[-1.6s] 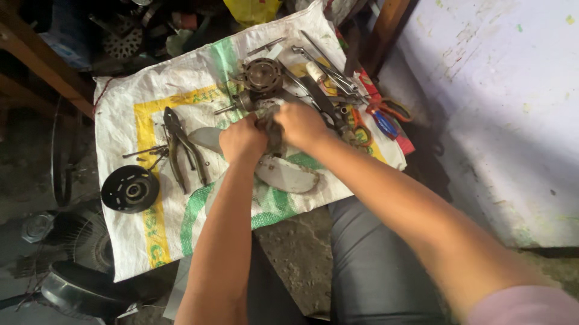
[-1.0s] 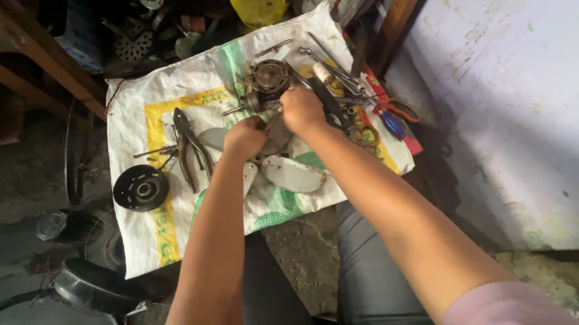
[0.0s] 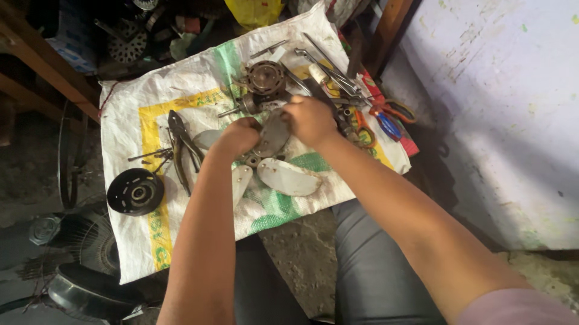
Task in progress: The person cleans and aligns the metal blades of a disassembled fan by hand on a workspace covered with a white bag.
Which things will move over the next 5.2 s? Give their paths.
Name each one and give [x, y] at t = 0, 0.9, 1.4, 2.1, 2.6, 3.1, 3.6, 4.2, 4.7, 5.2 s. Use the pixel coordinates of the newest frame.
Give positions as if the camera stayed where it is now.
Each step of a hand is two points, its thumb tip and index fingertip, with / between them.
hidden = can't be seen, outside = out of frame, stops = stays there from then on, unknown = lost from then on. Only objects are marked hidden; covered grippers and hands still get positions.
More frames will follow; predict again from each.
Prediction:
four-blade metal fan propeller: [252, 160] [254, 160] [254, 160] [243, 130] [240, 97] [244, 110] [232, 103] [242, 114] [239, 105] [186, 123]
small dark piece of sandpaper: hidden [276, 148] [286, 148] [305, 121] [297, 131] [298, 131] [297, 133] [298, 131] [308, 119] [307, 116]
left hand: [255, 138]/[260, 126] [261, 135]/[259, 130] [262, 134]/[259, 128] [262, 100]/[248, 87] [242, 99]/[217, 95] [241, 121]/[233, 111] [234, 113]/[231, 102] [241, 134]/[232, 127] [243, 119]/[246, 95] [227, 123]/[226, 119]
right hand: [288, 120]/[284, 116] [277, 148]/[276, 142] [282, 149]/[280, 142] [299, 119]/[296, 111] [285, 133]/[289, 127] [289, 135]/[289, 128] [292, 138]/[290, 129] [294, 138]/[292, 125] [303, 119]/[302, 112] [302, 114]/[304, 107]

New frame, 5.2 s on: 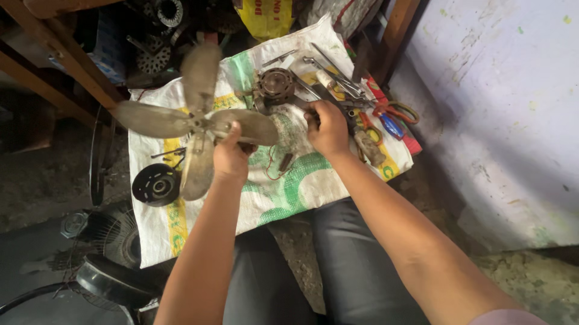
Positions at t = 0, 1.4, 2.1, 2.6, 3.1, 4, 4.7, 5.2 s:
four-blade metal fan propeller: [198, 123] [258, 138] [266, 160] [266, 160] [266, 160] [237, 132] [252, 146] [260, 155]
motor rotor with steel shaft: hidden hidden [257, 103] [191, 75] [206, 105] stops
small dark piece of sandpaper: [311, 117] [311, 118] [309, 122] [308, 121] [308, 119] [318, 113] [301, 125] [302, 126]
left hand: [236, 124]/[236, 120] [263, 115]/[257, 99] [270, 120]/[263, 107] [203, 92]/[199, 87] [263, 129]/[251, 119] [235, 114]/[210, 110] [272, 142]/[263, 117] [277, 140]/[259, 122]
right hand: [307, 115]/[308, 108] [306, 116]/[309, 108] [305, 120]/[307, 111] [305, 121]/[304, 116] [304, 120]/[305, 114] [314, 114]/[312, 105] [301, 124]/[301, 118] [301, 124]/[301, 118]

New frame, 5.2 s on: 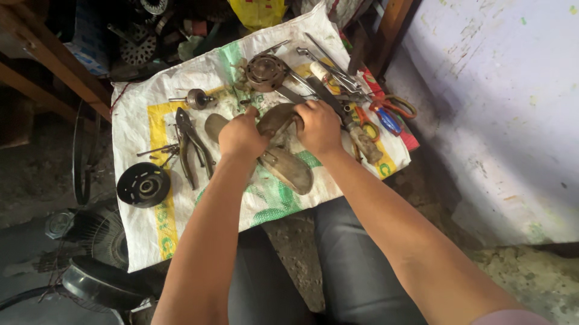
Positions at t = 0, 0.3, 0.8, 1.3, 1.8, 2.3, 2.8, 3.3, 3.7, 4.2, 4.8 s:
small dark piece of sandpaper: [298, 119] [298, 117] [295, 119] [296, 113] [277, 131] [283, 128] [288, 120] [295, 112] [301, 105] [290, 113] hidden
left hand: [271, 134]/[253, 115] [275, 134]/[257, 119] [272, 131]/[260, 121] [273, 130]/[258, 118] [264, 125]/[258, 118] [266, 125]/[259, 116] stops
right hand: [296, 117]/[296, 111] [297, 116]/[299, 111] [296, 124]/[296, 120] [294, 113]/[299, 109] [286, 136]/[286, 129] [293, 132]/[290, 125] [290, 121]/[291, 118] [291, 101]/[293, 101] [291, 103]/[294, 99] [286, 111]/[287, 106] [337, 120]/[336, 100]

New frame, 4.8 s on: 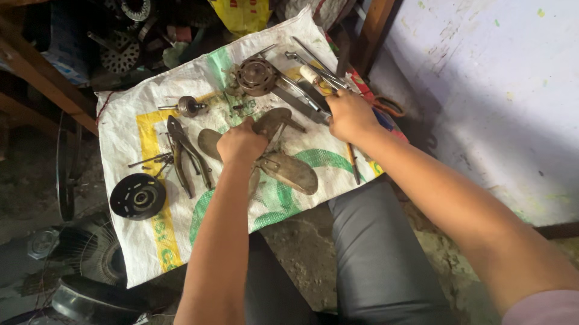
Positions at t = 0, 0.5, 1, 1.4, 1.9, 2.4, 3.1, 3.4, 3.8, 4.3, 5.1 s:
dark knife with wrapped handle: [335, 113] [320, 134] [324, 140] [320, 135] [325, 139] [319, 140] [319, 148] [319, 145] [320, 140] [321, 144] [317, 130]
left hand: [264, 133]/[252, 127] [264, 135]/[250, 130] [261, 133]/[248, 130] [261, 135]/[246, 128] [266, 134]/[230, 122] [262, 135]/[230, 125] [263, 137]/[247, 132] stops
right hand: [331, 122]/[329, 102] [321, 138]/[302, 122] [314, 148]/[297, 132] [312, 140]/[288, 128] [309, 141]/[289, 129] [305, 144]/[293, 138] [311, 154]/[288, 135] [293, 145]/[282, 127] [301, 141]/[282, 122] [301, 142]/[288, 125] [286, 130]/[285, 122]

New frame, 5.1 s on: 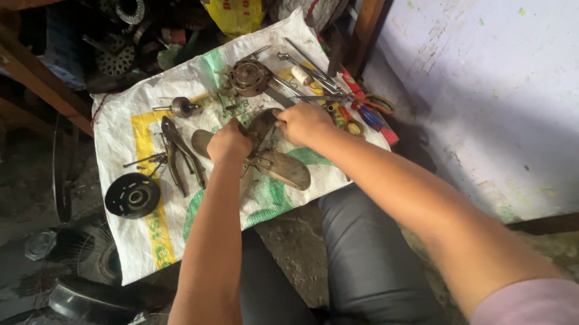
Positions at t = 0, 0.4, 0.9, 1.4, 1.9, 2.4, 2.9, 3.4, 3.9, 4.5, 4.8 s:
dark knife with wrapped handle: [308, 126] [306, 126] [301, 129] [301, 130] [293, 132] [294, 131] [308, 128] [306, 139] [298, 130] [304, 136] [294, 129]
right hand: [279, 127]/[278, 120] [281, 132]/[284, 127] [279, 130]/[282, 128] [283, 133]/[283, 131] [270, 131]/[257, 117] [273, 135]/[263, 126] [283, 126]/[266, 118] [286, 143]/[273, 136] [280, 137]/[274, 131] [285, 143]/[279, 137] [276, 133]/[270, 129]

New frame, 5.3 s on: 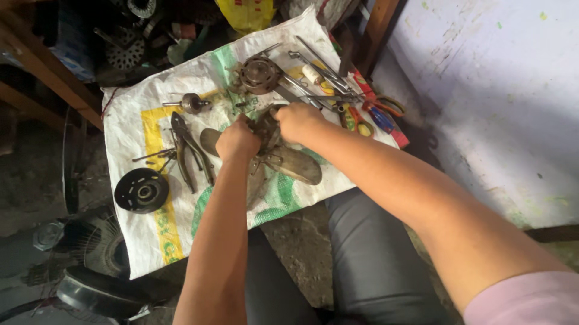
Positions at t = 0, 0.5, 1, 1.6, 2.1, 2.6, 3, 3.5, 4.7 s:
dark knife with wrapped handle: [303, 124] [337, 97] [352, 109] stops
right hand: [284, 125]/[280, 123] [314, 102]/[309, 80] [292, 130]/[290, 125] [280, 115]/[279, 111] [277, 110]/[275, 106] [279, 111]/[278, 106] [283, 106]/[282, 105] [282, 110]/[282, 112] [267, 109]/[267, 109]

